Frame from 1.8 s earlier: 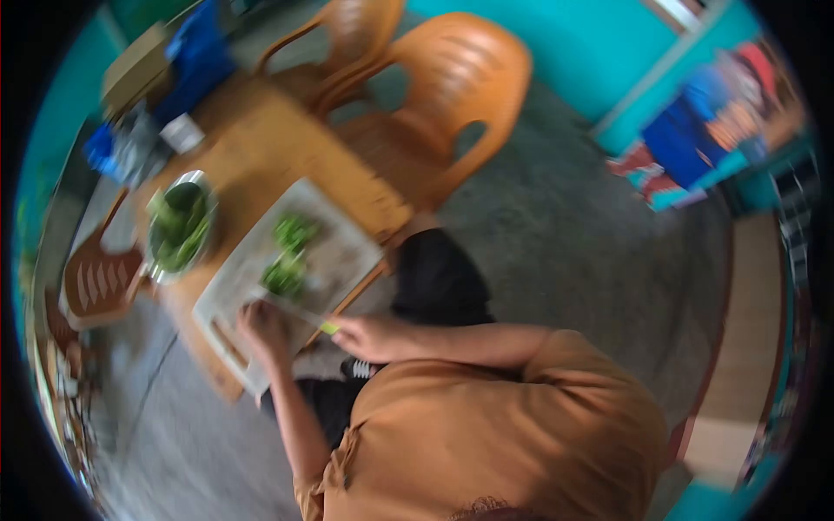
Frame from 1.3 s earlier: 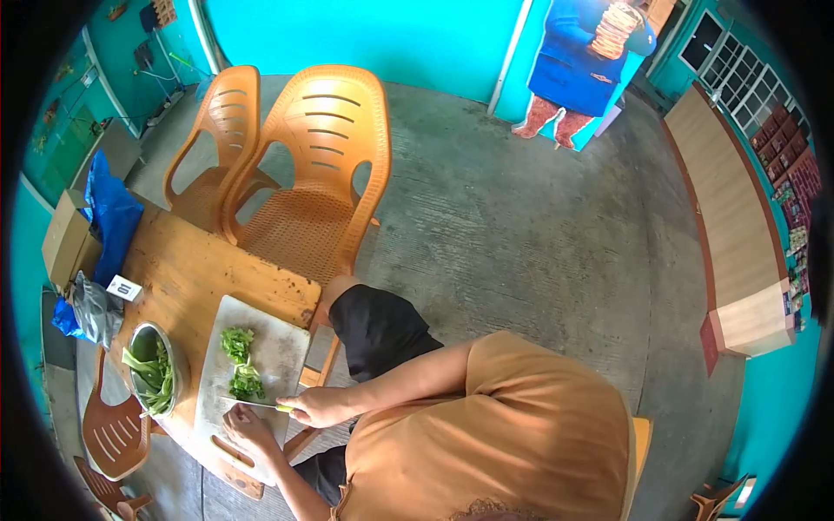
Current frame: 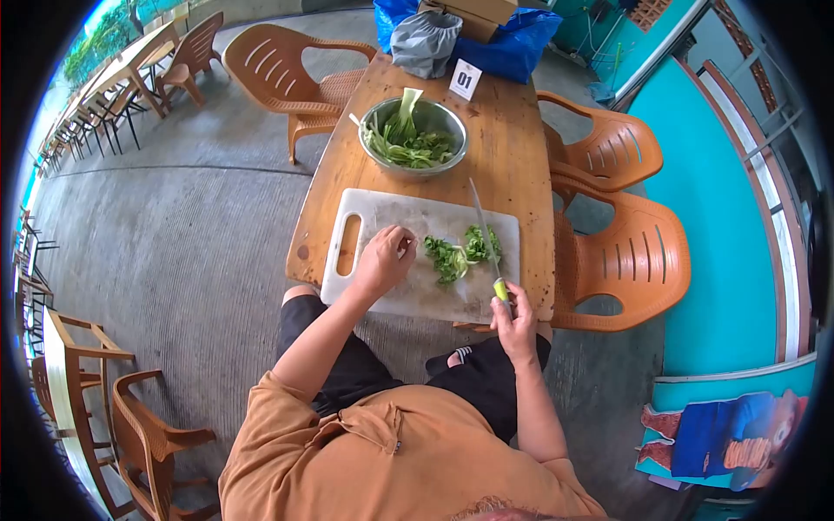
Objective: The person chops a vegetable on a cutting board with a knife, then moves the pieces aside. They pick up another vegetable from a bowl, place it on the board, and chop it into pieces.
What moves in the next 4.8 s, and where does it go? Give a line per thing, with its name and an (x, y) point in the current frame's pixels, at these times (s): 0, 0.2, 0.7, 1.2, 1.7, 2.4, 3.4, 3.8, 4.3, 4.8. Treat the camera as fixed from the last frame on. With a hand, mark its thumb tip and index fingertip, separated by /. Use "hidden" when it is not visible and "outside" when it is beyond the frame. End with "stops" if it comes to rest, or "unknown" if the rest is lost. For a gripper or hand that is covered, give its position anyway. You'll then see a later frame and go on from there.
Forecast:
knife with green handle: (490, 245) (507, 262) (523, 244) (517, 260) (499, 258) (505, 249) stops
right hand: (493, 297)/(500, 281) (505, 289)/(514, 275) (533, 276)/(537, 267) (527, 292)/(531, 283) (513, 288)/(516, 279) (517, 274)/(521, 265) (464, 248)/(455, 248) (275, 415)/outside (254, 356)/(237, 515) (305, 353)/(250, 509)

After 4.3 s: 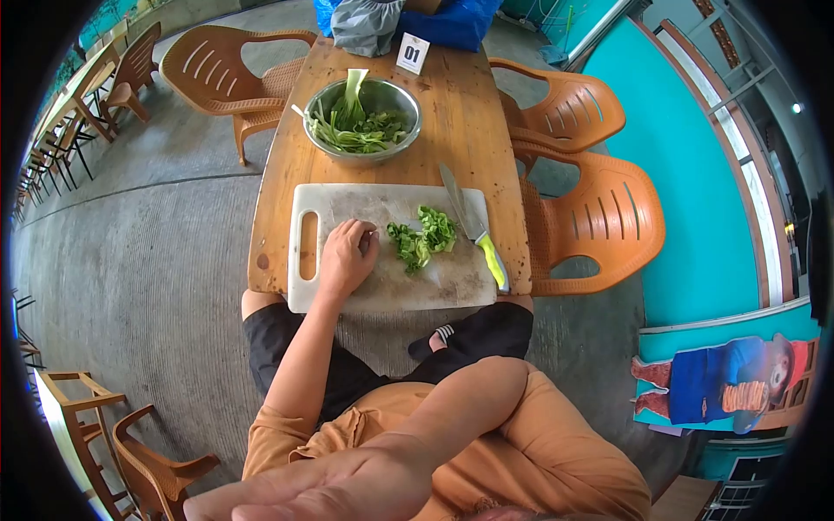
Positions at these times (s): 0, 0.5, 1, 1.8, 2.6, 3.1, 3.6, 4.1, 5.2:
chopped leafy greens: (421, 238) (421, 238) (421, 238) (406, 238) (412, 229) (410, 237) (413, 233) (443, 211) (386, 109)
right hand: (214, 471)/outside (267, 469)/outside (404, 251)/(423, 203) (390, 249)/(396, 218) (399, 231)/(402, 214) (398, 237)/(405, 225) (407, 232)/(415, 222) (431, 193)/(438, 197) (367, 89)/(386, 86)

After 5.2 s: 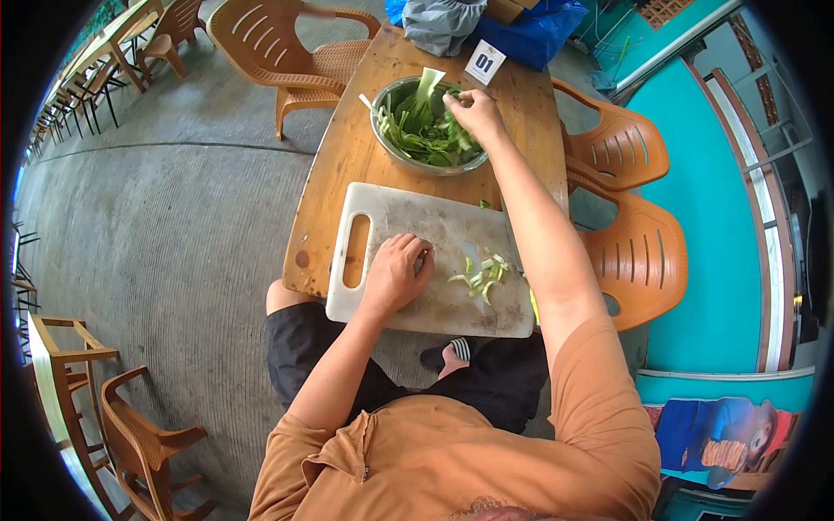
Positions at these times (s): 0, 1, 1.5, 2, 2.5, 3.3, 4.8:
chopped leafy greens: (459, 120) (448, 138) stops
pale chopped stem pieces: (481, 276) (481, 276) (481, 276) (477, 280) (486, 274) (442, 146) hidden
whole bok choy stalk: (422, 98) (422, 98) (422, 98) (422, 98) (422, 98) (422, 98) (468, 76)
right hand: (443, 94)/(460, 95) (477, 200)/(478, 194) (474, 114)/(473, 105) (455, 276)/(479, 249) (475, 267)/(482, 267) (489, 123)/(499, 148) (470, 73)/(473, 77)

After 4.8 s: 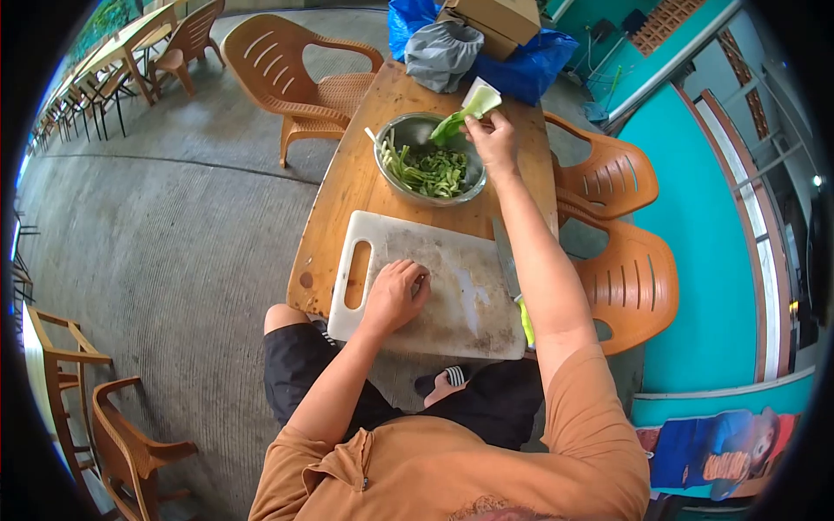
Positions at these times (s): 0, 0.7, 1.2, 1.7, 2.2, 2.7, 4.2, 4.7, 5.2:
knife with green handle: (515, 287) (515, 287) (515, 287) (515, 287) (515, 287) (515, 287) (508, 344) (520, 307) (523, 307)
whole bok choy stalk: (464, 113) (463, 155) (483, 170) (428, 274) (422, 283) (431, 294) (414, 301) stops
left hand: (424, 277)/(423, 273) (422, 282)/(417, 276) (418, 279)/(420, 264) (393, 253)/(404, 248) (382, 269)/(387, 256) (437, 293)/(436, 280) (458, 296)/(466, 276) (464, 291)/(463, 287) (391, 206)/(383, 202)
right hand: (466, 111)/(468, 114) (465, 153)/(472, 143) (491, 167)/(497, 155) (465, 274)/(460, 253) (468, 280)/(468, 263) (482, 285)/(489, 270) (518, 373)/(517, 356) (526, 329)/(526, 313) (529, 326)/(528, 312)

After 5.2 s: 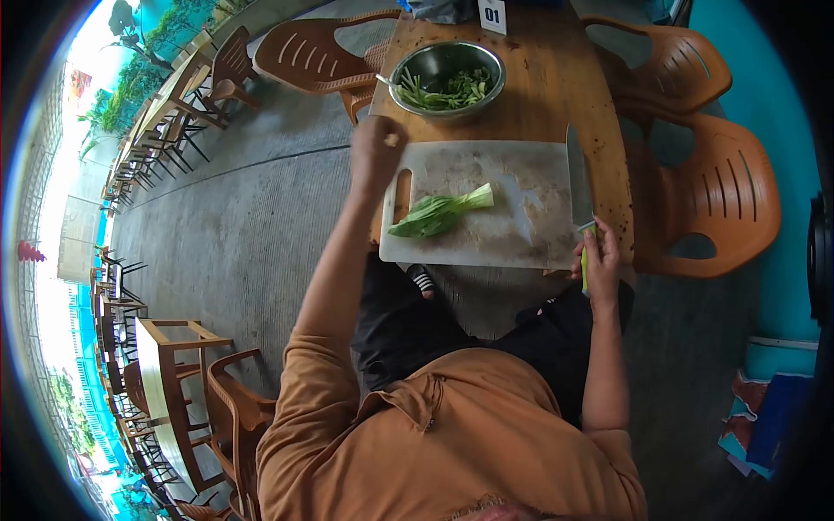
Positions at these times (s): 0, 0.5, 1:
left hand: (404, 128)/(395, 127) (334, 149)/(324, 153) (466, 200)/(461, 174)

